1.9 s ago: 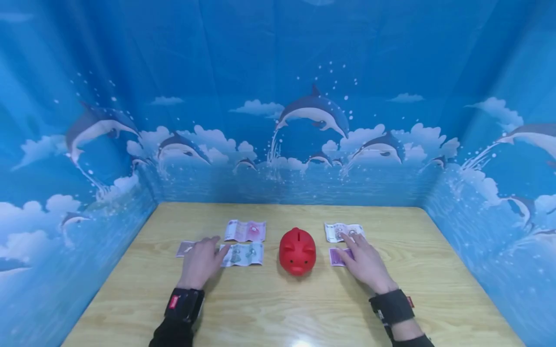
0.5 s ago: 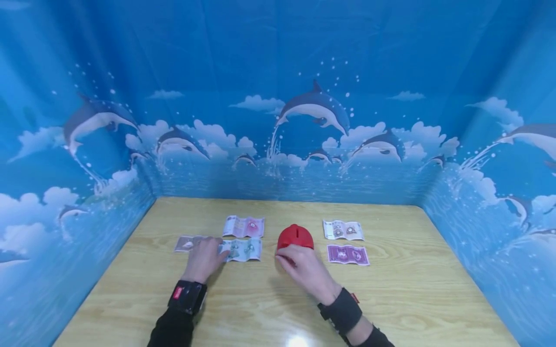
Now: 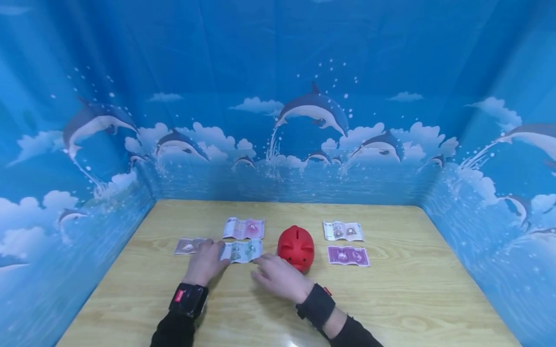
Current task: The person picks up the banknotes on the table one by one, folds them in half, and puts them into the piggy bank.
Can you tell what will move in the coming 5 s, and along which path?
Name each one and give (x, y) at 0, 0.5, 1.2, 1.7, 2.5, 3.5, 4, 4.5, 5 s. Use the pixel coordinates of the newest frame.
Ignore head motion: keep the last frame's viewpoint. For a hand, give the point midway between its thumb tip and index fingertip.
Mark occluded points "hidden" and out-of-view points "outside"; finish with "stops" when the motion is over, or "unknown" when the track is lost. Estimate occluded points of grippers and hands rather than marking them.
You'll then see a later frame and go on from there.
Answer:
left hand: (225, 255) (228, 255) (231, 247) (233, 243) (224, 237) (225, 239) (226, 237) (231, 235) (236, 239)
right hand: (250, 269) (247, 264) (244, 267) (243, 269) (243, 256) (247, 237) stops

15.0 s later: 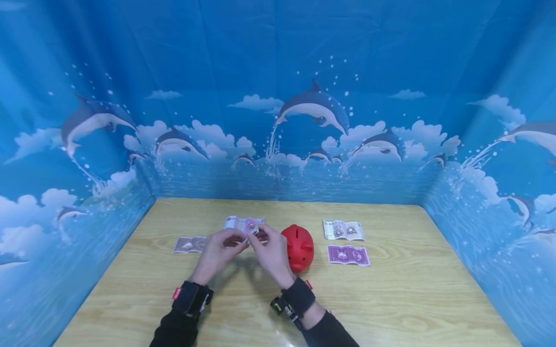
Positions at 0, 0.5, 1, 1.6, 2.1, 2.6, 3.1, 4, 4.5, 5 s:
green banknote: (253, 232) (261, 227) (272, 220) (282, 216) (290, 214) (300, 216) (302, 219) (300, 221) stops
left hand: (247, 241) (254, 235) (266, 232) (276, 227) (284, 224) (293, 229) (298, 237) stops
right hand: (248, 229) (252, 229) (264, 223) (278, 217) (282, 217) (293, 221) (296, 226) (293, 228) (294, 231) (292, 233)

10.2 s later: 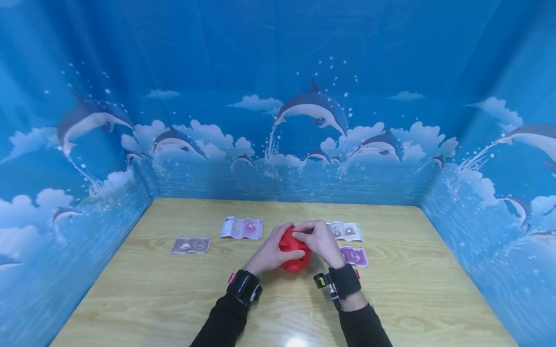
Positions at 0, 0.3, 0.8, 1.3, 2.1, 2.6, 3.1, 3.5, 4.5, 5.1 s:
pink banknote: (242, 227) (242, 227) (242, 227) (242, 227) (242, 227) (242, 227) (242, 227) (241, 229) (241, 236) (242, 242)
left hand: (297, 237) (297, 237) (296, 238) (288, 242) (266, 244) (249, 239) (247, 243) (246, 247) (243, 250) (236, 245)
right hand: (292, 233) (292, 234) (294, 231) (286, 231) (273, 236) (259, 245) (242, 258) (246, 260) stops

